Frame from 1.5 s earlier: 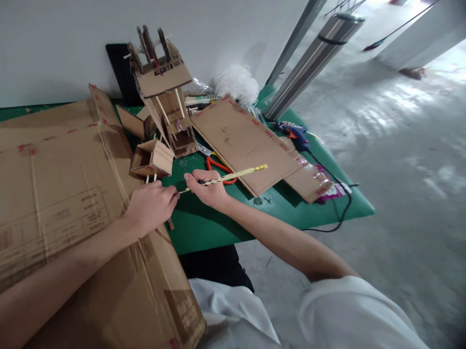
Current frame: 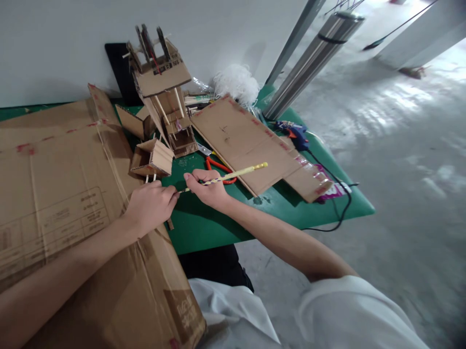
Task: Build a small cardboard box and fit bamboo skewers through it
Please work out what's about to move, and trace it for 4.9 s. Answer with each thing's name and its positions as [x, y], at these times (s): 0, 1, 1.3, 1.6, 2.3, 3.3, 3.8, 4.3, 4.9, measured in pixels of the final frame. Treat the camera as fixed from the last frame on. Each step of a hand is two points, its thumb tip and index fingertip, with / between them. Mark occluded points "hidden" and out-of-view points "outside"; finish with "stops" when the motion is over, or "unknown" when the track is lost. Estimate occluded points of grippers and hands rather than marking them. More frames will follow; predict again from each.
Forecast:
yellow patterned pencil: [227, 176] [245, 190] [229, 199] [226, 199] [224, 201] [271, 153] [268, 155] [260, 159] [262, 159]
bamboo skewer: [184, 190] [192, 184] [185, 179] [182, 175] [182, 175] [234, 141] [229, 140] [220, 153] [229, 152]
small cardboard box with two skewers through it: [151, 159] [151, 159] [153, 161] [153, 160] [152, 160] [187, 184] [176, 181] [186, 186] [170, 181]
left hand: [176, 193]/[170, 198] [177, 190]/[172, 193] [172, 183]/[169, 183] [167, 179]/[167, 177] [166, 180]/[166, 176] [179, 205]/[177, 200] [176, 206]/[184, 212] [178, 212]/[182, 203] [172, 192]/[160, 154]
right hand: [183, 175]/[202, 189] [200, 167]/[195, 173] [193, 183]/[192, 178] [197, 176]/[193, 178] [195, 177]/[194, 177] [240, 132]/[233, 135] [238, 135]/[230, 138] [225, 146]/[223, 147] [229, 144]/[223, 142]

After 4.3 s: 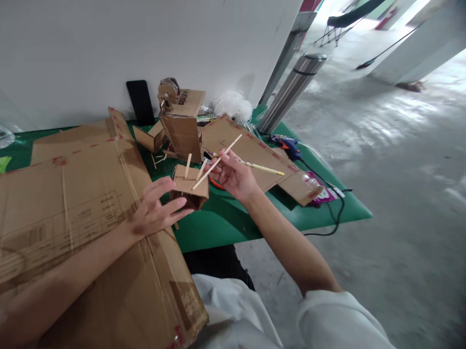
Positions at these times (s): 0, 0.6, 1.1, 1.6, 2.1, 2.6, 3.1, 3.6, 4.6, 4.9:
yellow patterned pencil: [250, 165] [252, 165] [257, 177] [265, 236] [258, 244] [257, 244] [257, 246] [247, 251] [259, 245] [314, 215]
bamboo skewer: [218, 161] [225, 160] [215, 153] [210, 198] [203, 200] [202, 199] [202, 200] [192, 205] [209, 199] [267, 176]
small cardboard box with two skewers through it: [190, 187] [177, 184] [169, 174] [176, 183] [176, 182] [177, 183] [176, 182] [176, 182] [175, 180] [179, 185]
left hand: [184, 211]/[187, 200] [179, 191]/[170, 162] [175, 195]/[161, 164] [188, 212]/[162, 174] [187, 210]/[164, 165] [186, 210]/[164, 168] [186, 208]/[163, 166] [186, 212]/[163, 166] [187, 207]/[162, 165] [186, 212]/[167, 167]
right hand: [221, 156]/[220, 156] [224, 154]/[220, 153] [219, 159]/[211, 169] [214, 207]/[206, 210] [207, 210]/[199, 213] [207, 209]/[200, 211] [206, 212]/[199, 213] [200, 218]/[190, 218] [214, 208]/[204, 207] [271, 169]/[260, 166]

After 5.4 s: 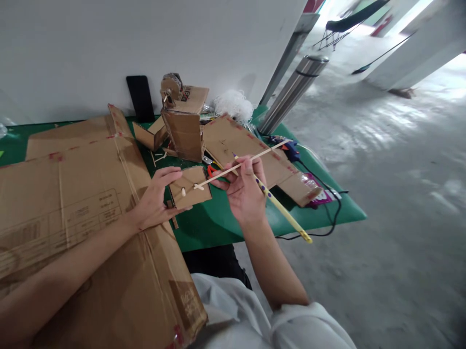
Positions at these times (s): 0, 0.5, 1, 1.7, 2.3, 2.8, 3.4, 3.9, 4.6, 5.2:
yellow patterned pencil: [272, 198] [249, 208] [249, 209] [248, 223] [243, 224] [239, 224] [243, 224] [242, 227] [244, 242] [249, 240]
bamboo skewer: [241, 164] [230, 173] [227, 175] [227, 183] [230, 185] [229, 184] [229, 185] [231, 190] stops
small cardboard box with two skewers through it: [189, 188] [181, 192] [179, 195] stops
left hand: [189, 209]/[180, 174] [190, 213]/[184, 188] [179, 199]/[185, 197] [186, 208]/[184, 196] [185, 200]/[186, 198] [186, 200]/[184, 200] [186, 200]/[184, 199] [186, 200]/[184, 199] [187, 201]/[183, 200] [190, 202]/[184, 202]
right hand: [247, 160]/[241, 163] [230, 169]/[224, 173] [231, 170]/[225, 174] [235, 178]/[228, 182] [236, 180]/[229, 183] [234, 180]/[228, 184] [234, 182]/[227, 183] [225, 186]/[222, 183] [216, 202]/[205, 207] [206, 197]/[204, 211]

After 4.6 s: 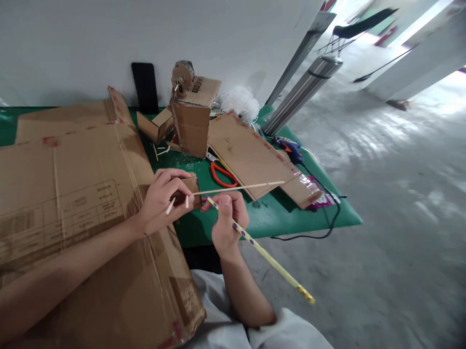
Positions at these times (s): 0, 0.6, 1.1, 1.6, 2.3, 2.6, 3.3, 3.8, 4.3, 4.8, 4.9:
yellow patterned pencil: [252, 241] [257, 239] [256, 239] [258, 238] [275, 231] [279, 231] [274, 215] stops
right hand: [224, 198]/[211, 203] [213, 193]/[210, 207] [212, 192]/[209, 207] [213, 193]/[208, 206] [215, 191]/[206, 202] [208, 186]/[211, 205] [201, 183]/[215, 206] stops

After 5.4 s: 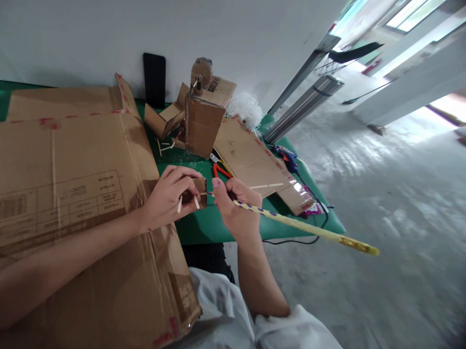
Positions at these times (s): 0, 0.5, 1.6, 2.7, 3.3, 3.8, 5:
yellow patterned pencil: [284, 219] [284, 219] [235, 235] [217, 231] [216, 234] [242, 222] [240, 197]
bamboo skewer: [243, 189] [243, 189] [235, 191] [225, 200] [225, 203] [224, 213] [222, 207]
small cardboard box with two skewers through it: [192, 192] [192, 192] [189, 180] [174, 156] stops
left hand: [199, 197]/[196, 195] [201, 197]/[195, 195] [195, 191]/[194, 192] [189, 200]/[201, 169] [193, 204]/[189, 206] [190, 207]/[187, 209] [190, 208]/[188, 209]
right hand: [214, 181]/[223, 204] [213, 181]/[221, 204] [225, 193]/[216, 189] [217, 203]/[211, 199] [216, 208]/[210, 201] [207, 189]/[198, 202] [200, 193]/[217, 208]

